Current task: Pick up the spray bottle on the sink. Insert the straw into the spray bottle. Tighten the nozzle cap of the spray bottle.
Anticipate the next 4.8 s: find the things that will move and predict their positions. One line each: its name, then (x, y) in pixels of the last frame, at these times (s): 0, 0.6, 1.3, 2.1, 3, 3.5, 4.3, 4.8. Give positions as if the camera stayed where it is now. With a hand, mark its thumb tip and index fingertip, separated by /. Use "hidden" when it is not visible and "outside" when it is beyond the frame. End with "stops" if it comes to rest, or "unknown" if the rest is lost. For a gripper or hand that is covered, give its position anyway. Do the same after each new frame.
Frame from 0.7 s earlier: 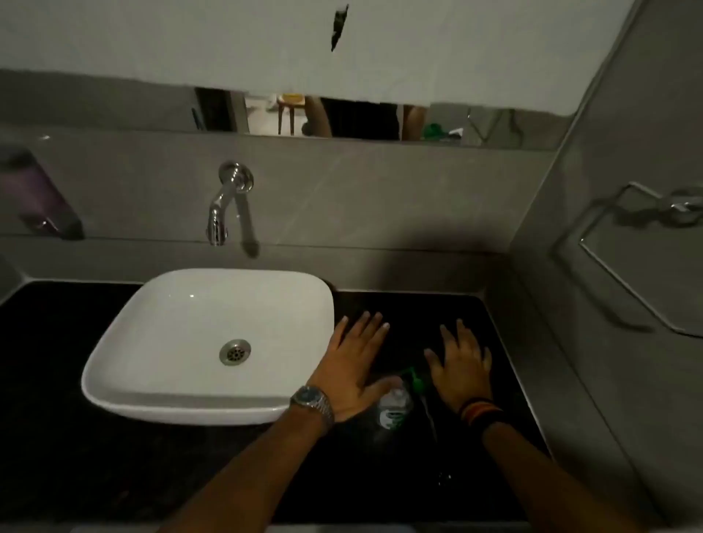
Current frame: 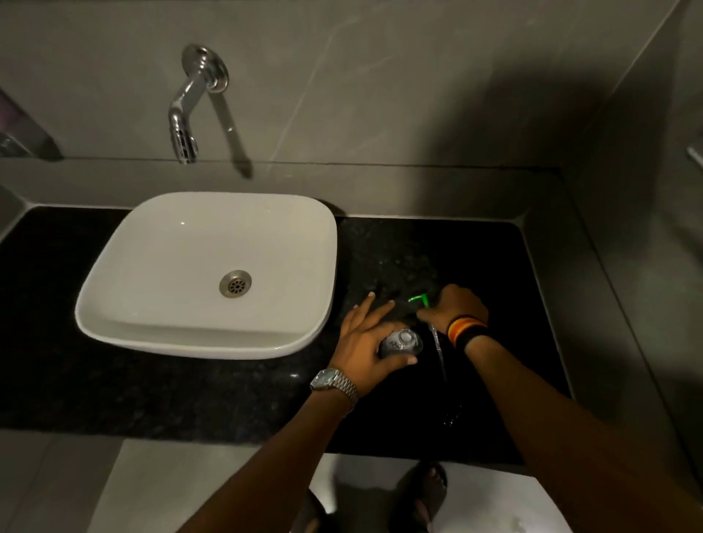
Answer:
green pump nozzle with straw: (423, 302) (440, 300) (406, 336) (408, 330) (411, 328) (411, 336) (404, 329) (410, 330)
right hand: (414, 313)/(434, 312) (426, 305)/(444, 298) (399, 340)/(415, 334) (395, 340)/(411, 327) (391, 342)/(414, 330) (394, 342)/(416, 328) (394, 346)/(410, 321) (398, 344)/(406, 329)

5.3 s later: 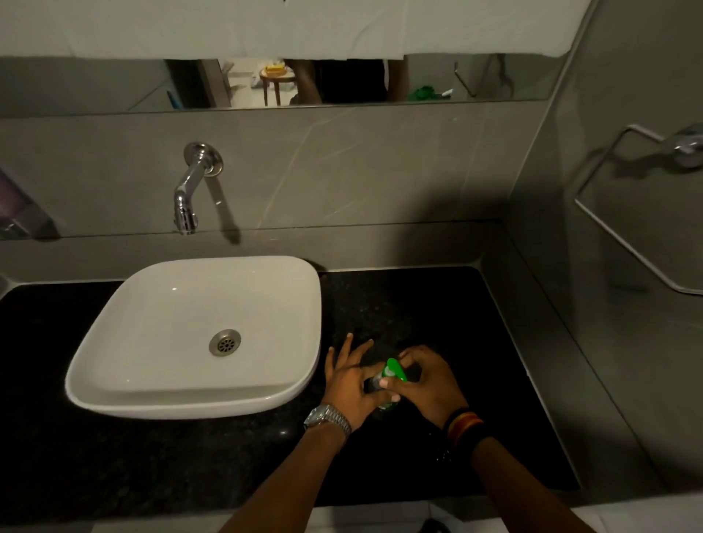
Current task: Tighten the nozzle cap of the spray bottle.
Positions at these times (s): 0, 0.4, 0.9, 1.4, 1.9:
right hand: (383, 383)/(399, 370) (382, 384)/(395, 368) (386, 380)/(395, 365) (381, 384)/(394, 374) (376, 364)/(395, 362)

